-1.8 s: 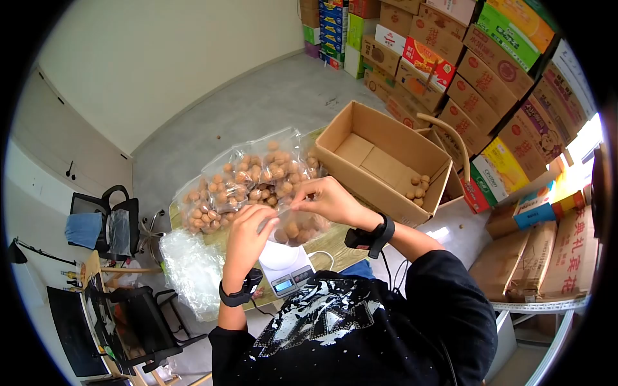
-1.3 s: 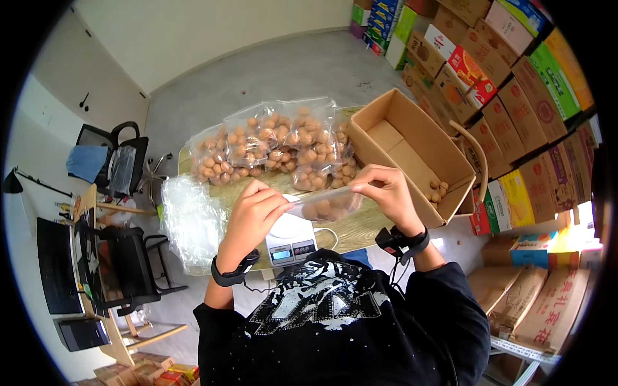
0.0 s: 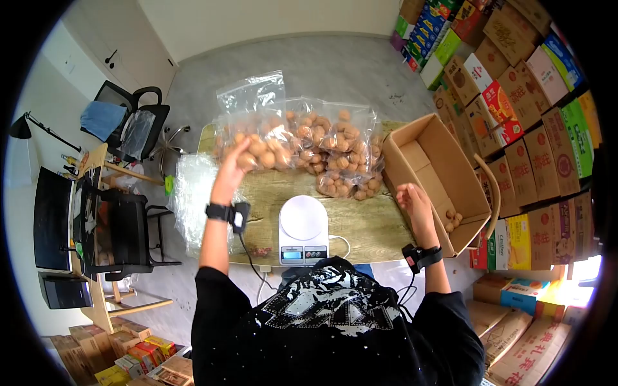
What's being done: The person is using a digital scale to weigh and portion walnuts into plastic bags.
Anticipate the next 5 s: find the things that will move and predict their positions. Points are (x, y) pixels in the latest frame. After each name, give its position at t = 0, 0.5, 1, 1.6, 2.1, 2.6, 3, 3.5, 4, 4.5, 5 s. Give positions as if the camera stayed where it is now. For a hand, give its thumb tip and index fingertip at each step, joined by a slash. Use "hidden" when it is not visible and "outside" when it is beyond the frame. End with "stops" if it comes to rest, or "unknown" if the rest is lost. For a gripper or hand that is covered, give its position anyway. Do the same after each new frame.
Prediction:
clear zip bag: hidden hidden hidden hidden hidden hidden (218, 205) (302, 203) (346, 214) (365, 221) (367, 222)
left hand: (246, 140)/(253, 137) (241, 133)/(229, 131) (244, 150)/(231, 154) (242, 136)/(234, 139) (239, 134)/(232, 138) (232, 206)/(220, 194) (229, 213)/(227, 207) (298, 226)/(316, 215) (351, 229)/(348, 220) (363, 241)/(363, 206) (342, 220)/(340, 221)
right hand: (410, 186)/(399, 189) (418, 205)/(409, 208) (403, 204)/(394, 208) (398, 208)/(389, 212) (397, 209)/(390, 213) (389, 212)/(382, 217) (378, 218)/(371, 221) (342, 198)/(332, 202) (345, 214)/(352, 222) (359, 220)/(365, 227) (394, 225)/(399, 232)

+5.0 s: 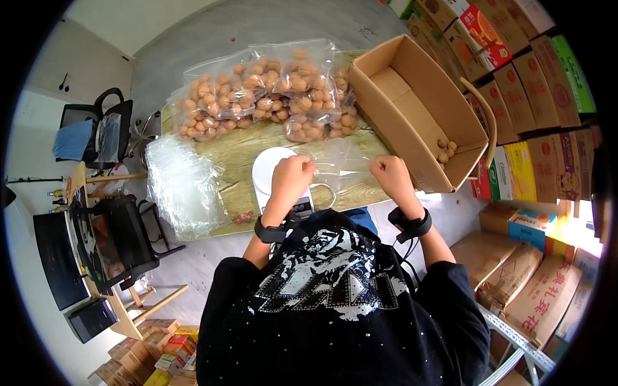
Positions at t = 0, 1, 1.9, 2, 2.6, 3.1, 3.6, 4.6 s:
clear zip bag: (340, 166) (355, 153) (375, 186) (376, 189) (360, 202) (360, 205) (357, 202) (361, 200)
left hand: (311, 168)/(310, 170) (349, 152)/(347, 151) (363, 189)/(361, 187) (366, 193)/(363, 191) (351, 212)/(347, 207) (350, 213)/(348, 212) (348, 211)/(347, 209) (353, 208)/(350, 207)
right hand: (373, 165)/(381, 172) (440, 153)/(438, 143) (437, 185)/(430, 173) (437, 185)/(431, 173) (438, 182)/(434, 174) (436, 178)/(433, 172) (436, 177)/(435, 173) (429, 175)/(429, 173)

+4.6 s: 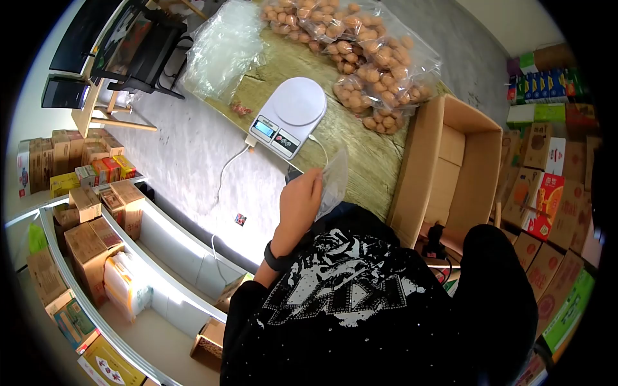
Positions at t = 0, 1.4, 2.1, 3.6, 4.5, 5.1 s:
clear zip bag: (333, 179) (476, 152) (473, 157) (459, 197) (448, 181) (444, 203)
handful of walnuts: hidden (512, 200) (478, 196) (442, 210) (446, 190) (448, 201)
left hand: (321, 178)/(319, 176) (488, 173)/(479, 172) (482, 178)/(474, 177) (468, 176)/(456, 182) (451, 163)/(433, 180) (440, 186)/(430, 200)
right hand: (403, 230)/(404, 230) (531, 203)/(518, 184) (483, 192)/(477, 184) (457, 194)/(453, 195) (481, 205)/(472, 195) (484, 207)/(481, 203)

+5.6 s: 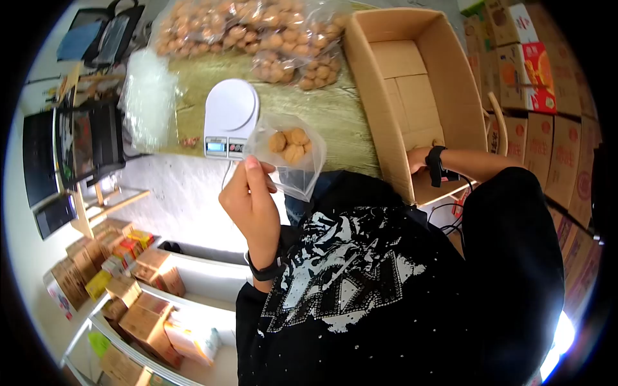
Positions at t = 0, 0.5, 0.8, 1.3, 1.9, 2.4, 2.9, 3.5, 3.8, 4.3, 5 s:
clear zip bag: (287, 154) (237, 162) (275, 161) (271, 211) (230, 102) (226, 93) stops
handful of walnuts: (291, 145) (236, 162) (270, 158) (261, 210) (224, 126) (226, 109) (221, 110) stops
left hand: (249, 157)/(271, 172) (208, 173)/(234, 181) (249, 171)/(265, 185) (238, 227)/(236, 229) (195, 113)/(207, 97) (209, 102)/(208, 99) (203, 101)/(199, 95) (163, 124)/(164, 121) (177, 107)/(179, 105) (207, 74)/(202, 64) (209, 66)/(211, 58)
right hand: (402, 181)/(404, 174) (407, 161)/(410, 164) (383, 156)/(372, 124) (291, 160)/(257, 142) (238, 103)/(247, 106) (229, 89)/(242, 93) (231, 86)/(241, 101) (283, 100)/(289, 108) (249, 79)/(259, 83) (235, 68)/(254, 60) (431, 130)/(429, 127)

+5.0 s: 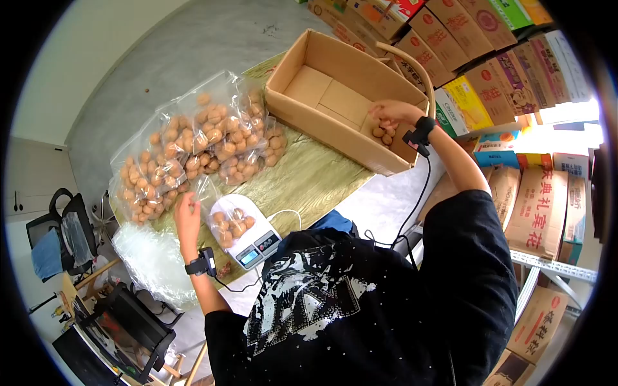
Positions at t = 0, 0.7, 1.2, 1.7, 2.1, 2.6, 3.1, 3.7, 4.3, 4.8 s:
clear zip bag: (222, 214) (220, 222) (224, 227) (216, 223) (216, 223) (216, 223) (216, 223) (219, 223) (209, 231) (179, 281)
handful of walnuts: (232, 227) (232, 227) (232, 227) (232, 227) (232, 227) (232, 227) (232, 227) (230, 231) (217, 235) (187, 284)
left hand: (197, 203)/(193, 196) (200, 221)/(194, 217) (204, 242)/(199, 240) (188, 270)/(181, 268) (214, 291)/(212, 289) (216, 284)/(215, 281) (183, 236)/(183, 232) (187, 231)/(188, 227) (183, 251)/(181, 250) (154, 285)/(150, 284)
right hand: (373, 115)/(369, 114) (333, 100)/(327, 90) (190, 219)/(190, 208) (237, 179)/(237, 179) (275, 181)/(274, 182) (264, 183)/(264, 184) (211, 192)/(211, 177) (211, 184)/(210, 184) (216, 196)/(213, 190) (168, 263)/(163, 255)

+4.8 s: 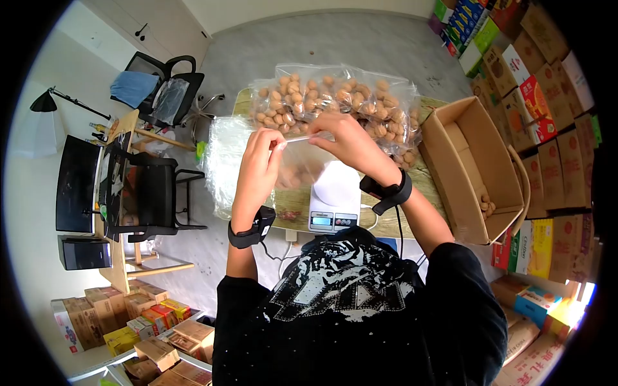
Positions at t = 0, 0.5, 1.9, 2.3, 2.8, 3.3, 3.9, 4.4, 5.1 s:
clear zip bag: (300, 164) (304, 160) (329, 171) (327, 165) (325, 170) (338, 198) (329, 203) (309, 118) (321, 93)
handful of walnuts: (298, 175) (298, 169) (340, 182) (332, 169) (330, 168) (350, 194) (337, 214) (312, 112) hidden
left hand: (284, 144)/(280, 141) (289, 150)/(287, 145) (310, 158)/(307, 152) (308, 154)/(304, 148) (314, 162)/(308, 158) (310, 190)/(286, 190) (312, 163)/(311, 197) (257, 151)/(271, 162) (266, 201)/(253, 193)
right hand: (313, 141)/(315, 133) (311, 148)/(316, 144) (355, 155)/(357, 147) (346, 153)/(349, 146) (325, 156)/(335, 150) (384, 184)/(403, 178) (342, 217)/(321, 190) (320, 118)/(317, 116) (320, 102)/(325, 90)

